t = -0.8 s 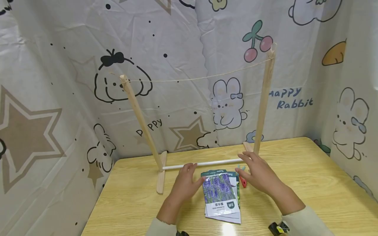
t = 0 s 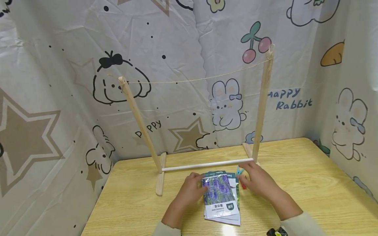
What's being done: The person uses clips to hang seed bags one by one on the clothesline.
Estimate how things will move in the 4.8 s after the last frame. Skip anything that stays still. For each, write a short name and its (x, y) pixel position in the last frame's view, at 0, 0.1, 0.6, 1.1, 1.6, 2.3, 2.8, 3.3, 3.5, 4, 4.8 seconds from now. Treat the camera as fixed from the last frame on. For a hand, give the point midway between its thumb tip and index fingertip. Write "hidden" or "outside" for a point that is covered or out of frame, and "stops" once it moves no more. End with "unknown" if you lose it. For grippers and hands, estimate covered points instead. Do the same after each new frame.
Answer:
lavender seed packet: (220, 195) (220, 195) (220, 195) (220, 195) (217, 195) (215, 195) (215, 196) (215, 197) (215, 198) (214, 201) (213, 201)
stack of seed packets with purple leaf picture: (227, 209) (227, 209) (227, 209) (227, 209) (228, 204) (225, 198) stops
left hand: (206, 179) (207, 180) (212, 185) (216, 192) (214, 192) (205, 191) (208, 188) (207, 187) (206, 188) stops
right hand: (236, 169) (237, 170) (238, 173) (238, 176) (238, 178) (239, 181) stops

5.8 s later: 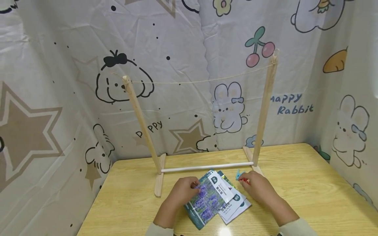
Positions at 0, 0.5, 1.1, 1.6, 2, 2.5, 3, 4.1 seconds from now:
lavender seed packet: (209, 200) (210, 195) (206, 187) (203, 183) (202, 180) (201, 178) (200, 176) (196, 171)
red clip: (244, 180) (245, 177) (244, 174) (243, 171) (242, 170) (242, 170) (242, 167) (239, 161)
left hand: (200, 187) (200, 182) (196, 178) (193, 175) (191, 174) (190, 172) (189, 171) (185, 168)
right hand: (238, 180) (238, 176) (237, 173) (237, 170) (237, 170) (237, 169) (237, 167) (234, 161)

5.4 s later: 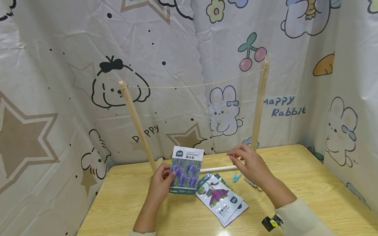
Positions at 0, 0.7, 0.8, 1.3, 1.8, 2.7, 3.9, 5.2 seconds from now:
lavender seed packet: (186, 170) (182, 168) (181, 168) (180, 166) (179, 164) (176, 162) (174, 160) (173, 159)
red clip: (232, 155) (232, 151) (232, 150) (230, 149) (229, 145) (229, 141) (224, 133) (215, 124)
left hand: (175, 169) (171, 167) (171, 167) (168, 165) (167, 163) (164, 161) (161, 160) (160, 160)
right hand: (227, 156) (227, 151) (227, 151) (226, 149) (226, 147) (226, 143) (221, 136) (213, 129)

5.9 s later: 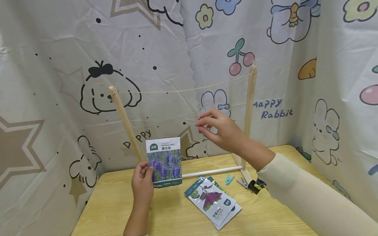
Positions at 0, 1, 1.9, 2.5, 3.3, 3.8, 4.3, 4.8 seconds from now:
lavender seed packet: (164, 163) (160, 159) (157, 156) (156, 154) (154, 152) (152, 149) (151, 147) (151, 144)
red clip: (200, 125) (189, 119) (180, 113) (173, 106) (168, 97) (163, 92) (158, 87) (153, 85)
left hand: (152, 163) (147, 161) (145, 160) (144, 158) (142, 156) (140, 154) (138, 151) (137, 148)
right hand: (198, 129) (187, 122) (181, 113) (175, 105) (169, 95) (163, 90) (158, 85) (153, 81)

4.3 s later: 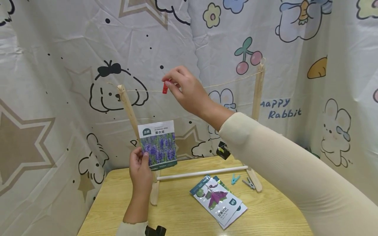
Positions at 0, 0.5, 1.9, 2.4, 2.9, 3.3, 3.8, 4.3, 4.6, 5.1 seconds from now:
lavender seed packet: (158, 146) (157, 143) (158, 136) (158, 134) (158, 132) (157, 130) (155, 127) (153, 125) stops
red clip: (165, 87) (161, 84) (151, 82) (151, 84) (150, 88) (149, 91) (148, 95) stops
left hand: (145, 150) (144, 147) (144, 140) (144, 137) (144, 135) (144, 133) (142, 130) (140, 128) stops
right hand: (166, 84) (161, 80) (149, 77) (149, 78) (147, 81) (147, 85) (145, 88) stops

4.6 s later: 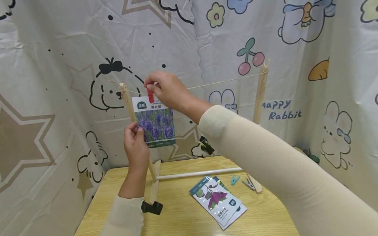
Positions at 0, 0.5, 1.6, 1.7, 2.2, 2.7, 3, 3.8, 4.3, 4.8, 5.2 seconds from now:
left hand: (140, 125) (141, 125) (139, 127) (139, 128) (138, 131) (140, 133) (143, 134) (151, 136) (156, 138) (158, 140) (160, 141)
right hand: (148, 88) (147, 88) (150, 88) (152, 87) (160, 85) (165, 86) (171, 85) (182, 90) (187, 94) (192, 98) (196, 100)

